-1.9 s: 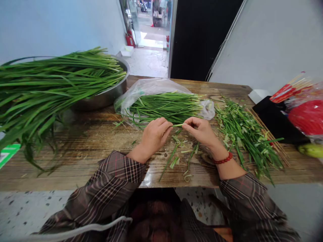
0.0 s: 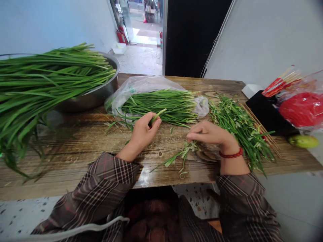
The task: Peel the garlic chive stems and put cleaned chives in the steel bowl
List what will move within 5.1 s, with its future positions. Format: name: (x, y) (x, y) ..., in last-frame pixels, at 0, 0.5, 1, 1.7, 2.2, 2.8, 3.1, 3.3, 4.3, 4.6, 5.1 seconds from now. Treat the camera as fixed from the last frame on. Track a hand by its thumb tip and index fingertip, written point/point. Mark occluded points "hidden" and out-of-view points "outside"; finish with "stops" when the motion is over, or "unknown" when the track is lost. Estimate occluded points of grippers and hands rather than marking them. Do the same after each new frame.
small bunch of garlic chives: (154, 118) (154, 118) (165, 125) (162, 124) (162, 125) (155, 117) (154, 120) (157, 121) (160, 123) (164, 124) (149, 115)
left hand: (159, 121)/(158, 124) (159, 119)/(160, 123) (168, 128)/(172, 127) (165, 125)/(165, 129) (165, 126)/(167, 127) (158, 120)/(157, 123) (160, 119)/(159, 124) (162, 121)/(165, 122) (165, 124)/(161, 130) (167, 127)/(164, 130) (156, 116)/(156, 117)
right hand: (185, 136)/(190, 141) (188, 127)/(188, 128) (178, 127)/(178, 128) (185, 113)/(183, 120) (180, 125)/(180, 125) (191, 116)/(190, 120) (189, 124)/(189, 125) (183, 124)/(183, 125) (184, 119)/(183, 109) (170, 130)/(171, 112) (191, 113)/(193, 104)

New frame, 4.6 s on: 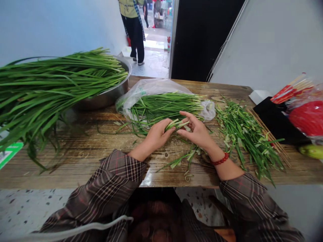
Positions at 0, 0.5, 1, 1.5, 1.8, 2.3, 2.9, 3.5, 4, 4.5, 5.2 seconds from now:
small bunch of garlic chives: (172, 125) (158, 116) (172, 129) (163, 121) (159, 119) (163, 121) (167, 124) (166, 123) (163, 120) (169, 126) (169, 125)
left hand: (174, 128)/(172, 131) (165, 117)/(164, 118) (179, 130)/(181, 132) (163, 122)/(165, 122) (158, 118)/(157, 114) (167, 121)/(165, 127) (173, 124)/(175, 125) (170, 124)/(169, 129) (168, 120)/(168, 124) (172, 128)/(169, 133) (174, 128)/(173, 135)
right hand: (178, 132)/(179, 114) (199, 115)/(201, 107) (186, 125)/(187, 111) (193, 124)/(192, 126) (197, 120)/(192, 120) (198, 127)/(197, 126) (188, 127)/(186, 125) (199, 117)/(197, 118) (192, 125)/(190, 127) (194, 117)/(193, 122) (190, 118)/(188, 124)

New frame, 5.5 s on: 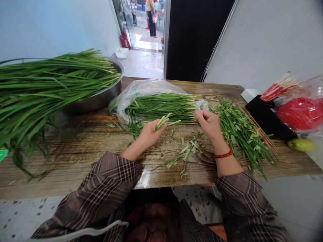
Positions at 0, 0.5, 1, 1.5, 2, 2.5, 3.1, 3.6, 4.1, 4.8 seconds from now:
small bunch of garlic chives: (161, 123) (158, 121) (166, 128) (165, 126) (163, 123) (161, 123) (161, 123) (163, 125) (162, 123) (165, 127)
right hand: (196, 112)/(197, 120) (191, 124)/(190, 125) (180, 126)/(179, 126) (178, 125)/(179, 127) (200, 109)/(197, 116) (189, 120)/(187, 122) (188, 123)/(187, 124) (182, 122)/(181, 125) (194, 113)/(191, 119) (174, 126)/(174, 130)

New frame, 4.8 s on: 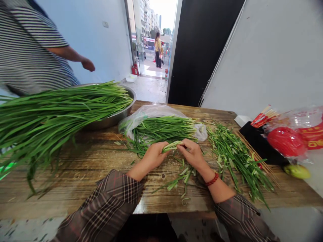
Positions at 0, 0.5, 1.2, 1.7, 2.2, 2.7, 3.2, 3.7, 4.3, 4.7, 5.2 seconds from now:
small bunch of garlic chives: (169, 147) (166, 144) (165, 143) (160, 141) (170, 147) (168, 144) (167, 147) (161, 139) (159, 139) (168, 146) (169, 146)
left hand: (169, 150)/(168, 154) (166, 147)/(165, 150) (166, 146)/(164, 150) (164, 140)/(165, 141) (172, 150)/(169, 154) (170, 146)/(165, 153) (167, 149)/(168, 151) (167, 142)/(164, 144) (165, 139)/(165, 143) (173, 149)/(172, 151) (173, 149)/(169, 152)
right hand: (177, 146)/(176, 150) (187, 139)/(187, 147) (183, 146)/(182, 147) (182, 143)/(183, 149) (183, 141)/(183, 148) (183, 142)/(183, 143) (199, 132)/(196, 139) (195, 137)/(192, 136) (190, 139)/(189, 142) (185, 139)/(187, 146) (184, 140)/(181, 139)

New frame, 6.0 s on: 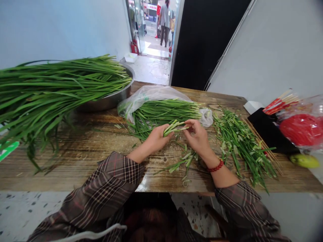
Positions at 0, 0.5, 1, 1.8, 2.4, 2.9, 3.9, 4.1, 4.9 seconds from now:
small bunch of garlic chives: (170, 129) (168, 128) (171, 132) (170, 132) (173, 134) (172, 135) (165, 127) stops
left hand: (173, 133)/(171, 136) (171, 133)/(170, 135) (172, 136)/(172, 136) (172, 135)/(172, 136) (172, 139)/(174, 135) (168, 139)/(171, 137) (168, 129)/(166, 133) (168, 128)/(165, 134) (170, 132)/(168, 134)
right hand: (184, 130)/(184, 123) (189, 129)/(189, 128) (185, 126)/(185, 130) (182, 128)/(180, 131) (189, 129)/(191, 126) (182, 132)/(181, 134) (176, 140)/(175, 141) (184, 132)/(180, 124) (198, 111)/(194, 109)

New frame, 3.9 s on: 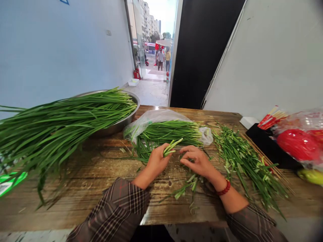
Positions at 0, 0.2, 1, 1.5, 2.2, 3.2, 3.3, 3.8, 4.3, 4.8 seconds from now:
small bunch of garlic chives: (169, 149) (169, 149) (169, 150) (164, 147) (184, 148) (182, 147) (182, 147) (182, 148) (182, 149) (184, 154)
left hand: (172, 151)/(171, 154) (172, 150)/(170, 155) (175, 153)/(173, 155) (173, 147)/(172, 149) (184, 151)/(184, 152) (189, 152)/(189, 152) (188, 151)/(189, 153) (187, 152)/(186, 155) (188, 153)/(186, 156) (182, 156)/(186, 156)
right hand: (181, 161)/(180, 162) (188, 152)/(184, 145) (199, 130)/(195, 128) (204, 135)/(201, 135) (195, 147)/(193, 144) (196, 150)/(191, 149) (195, 149)/(191, 150) (201, 141)/(205, 141) (195, 149)/(192, 149) (196, 144)/(194, 145)

